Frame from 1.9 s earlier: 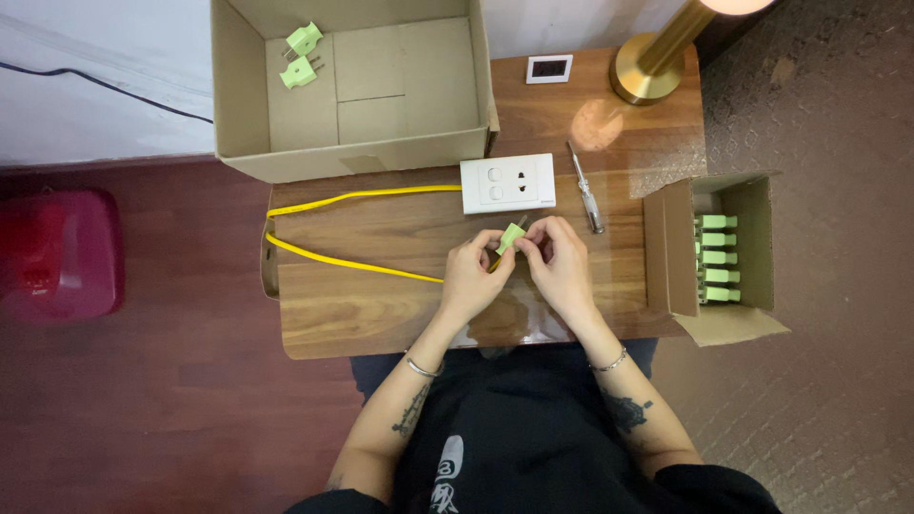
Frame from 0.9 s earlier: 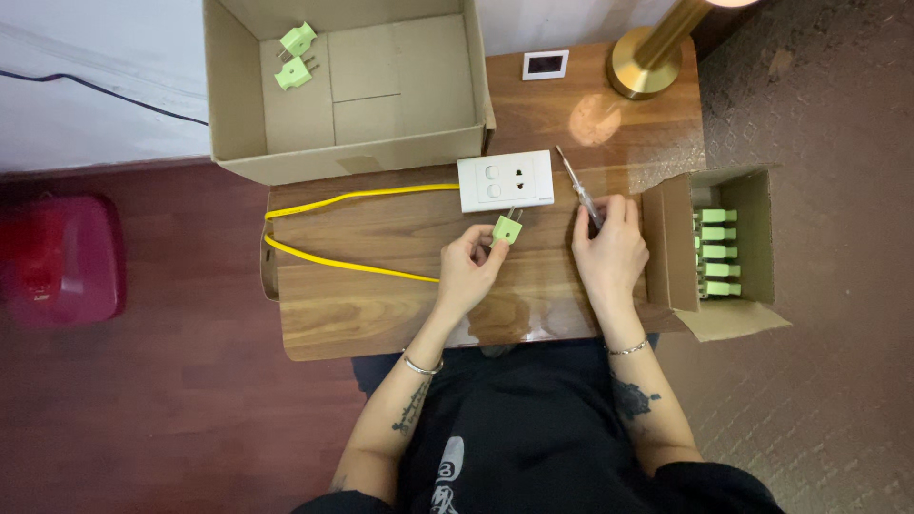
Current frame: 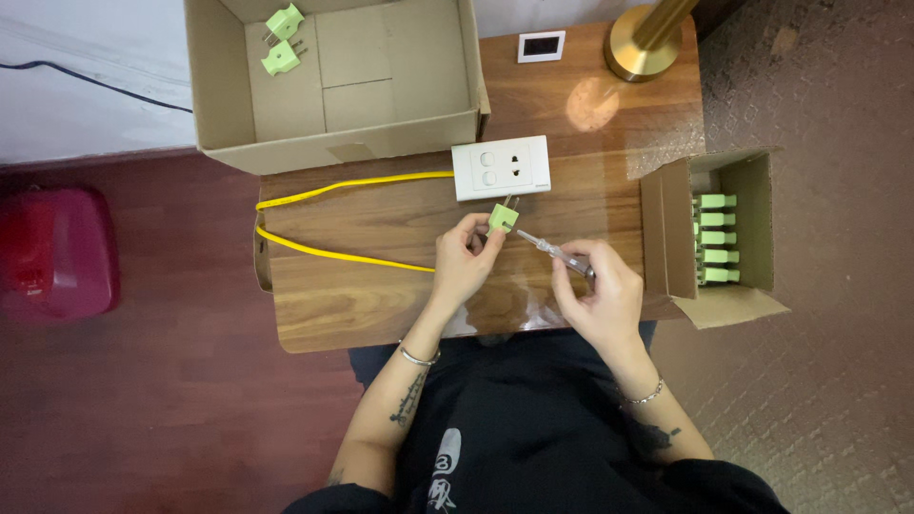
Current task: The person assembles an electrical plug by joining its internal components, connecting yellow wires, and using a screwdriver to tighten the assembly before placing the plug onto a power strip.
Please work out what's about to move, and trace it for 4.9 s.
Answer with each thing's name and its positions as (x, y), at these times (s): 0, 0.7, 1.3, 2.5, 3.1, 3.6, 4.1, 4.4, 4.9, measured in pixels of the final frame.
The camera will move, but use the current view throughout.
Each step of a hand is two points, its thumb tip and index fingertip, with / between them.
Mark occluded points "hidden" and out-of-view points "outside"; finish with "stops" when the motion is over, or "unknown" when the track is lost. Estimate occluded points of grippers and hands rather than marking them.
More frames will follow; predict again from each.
right hand: (557, 262)/(561, 254) (555, 264)/(551, 254) (551, 257)/(556, 241) (558, 249)/(561, 231) (555, 247)/(560, 237) (554, 258)/(558, 237) (558, 244)/(561, 224) (552, 252)/(557, 235) (550, 249)/(553, 241)

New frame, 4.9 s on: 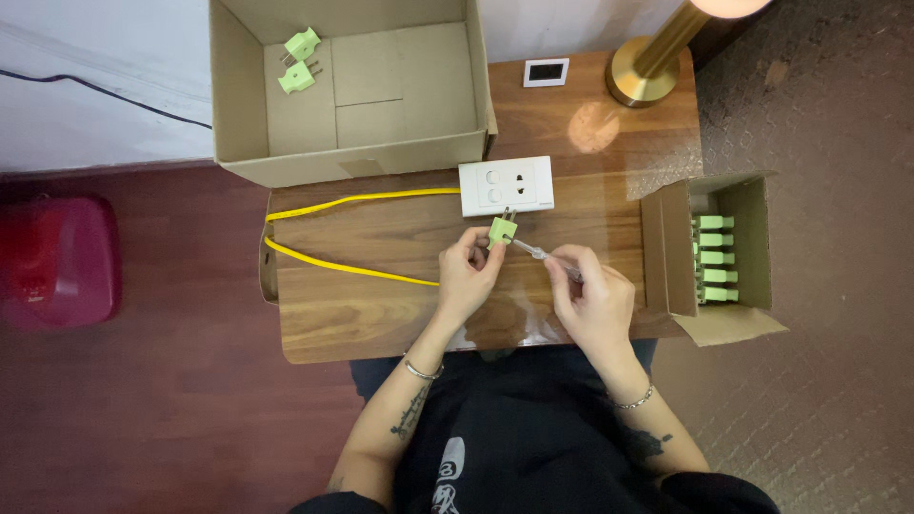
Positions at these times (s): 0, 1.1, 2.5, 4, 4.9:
right hand: (553, 265)/(557, 257) (558, 273)/(565, 265) (549, 263)/(571, 270) (546, 267)/(560, 266) (548, 269)/(556, 261)

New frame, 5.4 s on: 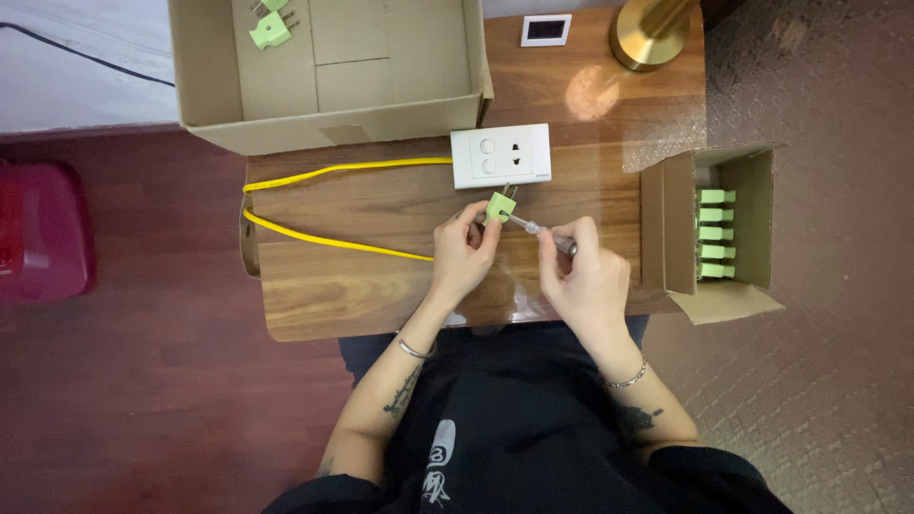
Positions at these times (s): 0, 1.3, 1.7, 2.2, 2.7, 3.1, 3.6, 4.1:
light green electrical plug: (500, 208) (502, 206) (508, 205) (536, 143) (534, 142) (527, 146) (520, 144) (519, 145)
clear-handled screwdriver: (540, 231) (598, 172) stops
yellow cable: (327, 243) (326, 241) (328, 240) (339, 176) stops
left hand: (492, 223)/(494, 210) (496, 223)/(496, 208) (504, 225)/(500, 211) (493, 198)/(491, 183) (500, 172)/(476, 137) (499, 169)/(475, 137) (498, 168)/(483, 140) (498, 168)/(485, 141)
right hand: (542, 238)/(557, 239) (559, 208)/(559, 206) (514, 213)/(502, 214) (531, 150)/(539, 131) (525, 152)/(533, 129) (519, 158)/(528, 137) (505, 156)/(517, 128) (508, 155)/(521, 133)

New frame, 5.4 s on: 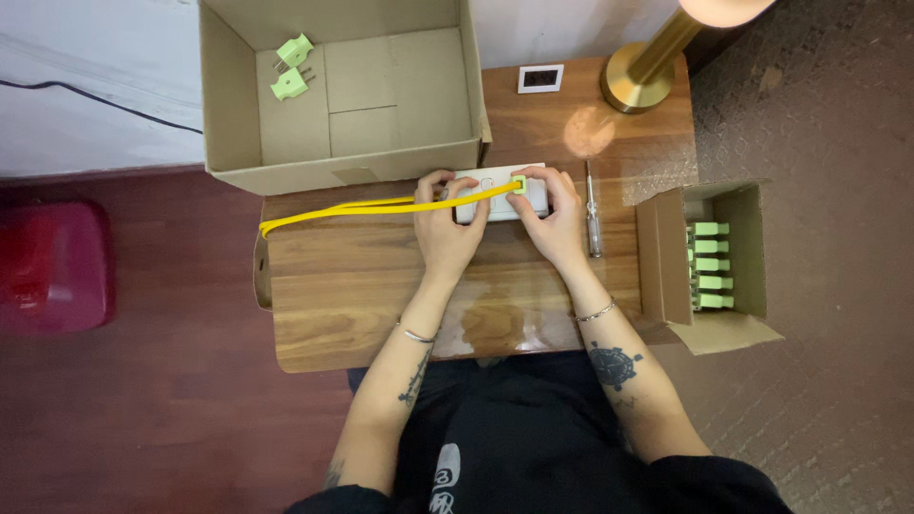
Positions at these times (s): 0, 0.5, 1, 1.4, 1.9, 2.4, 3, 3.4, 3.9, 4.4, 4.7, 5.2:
left hand: (486, 199)/(475, 187) (478, 203)/(471, 198) (425, 432)/(430, 445) (460, 477)/(475, 481) (451, 396)/(463, 389) outside/(522, 480) (496, 233)/(476, 229) (492, 204)/(469, 177) (496, 211)/(474, 178) stops

